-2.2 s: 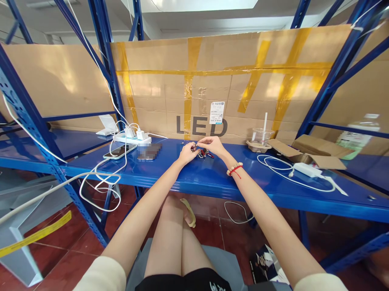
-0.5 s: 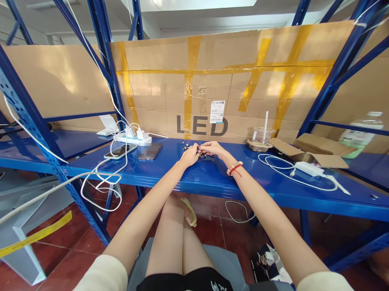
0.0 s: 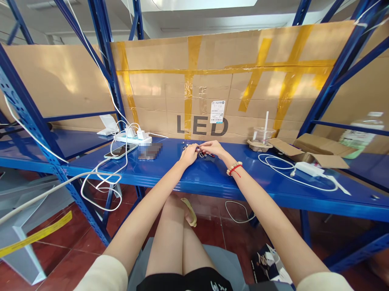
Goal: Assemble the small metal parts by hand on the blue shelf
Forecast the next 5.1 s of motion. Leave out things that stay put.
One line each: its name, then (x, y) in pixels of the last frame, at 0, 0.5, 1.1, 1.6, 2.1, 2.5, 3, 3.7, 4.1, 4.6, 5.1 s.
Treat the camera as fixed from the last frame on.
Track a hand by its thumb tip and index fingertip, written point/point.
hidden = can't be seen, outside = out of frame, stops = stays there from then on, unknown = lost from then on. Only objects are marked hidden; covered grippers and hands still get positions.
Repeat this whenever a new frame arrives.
right hand: (200, 148)/(199, 147) (198, 148)/(199, 147) (201, 140)/(200, 140) (199, 142)/(198, 141) (199, 142)/(198, 141) (199, 142)/(198, 141) (199, 143)/(199, 143) (198, 146)/(198, 145) (200, 146)/(199, 146) (200, 147)/(199, 146) (200, 149)/(202, 151)

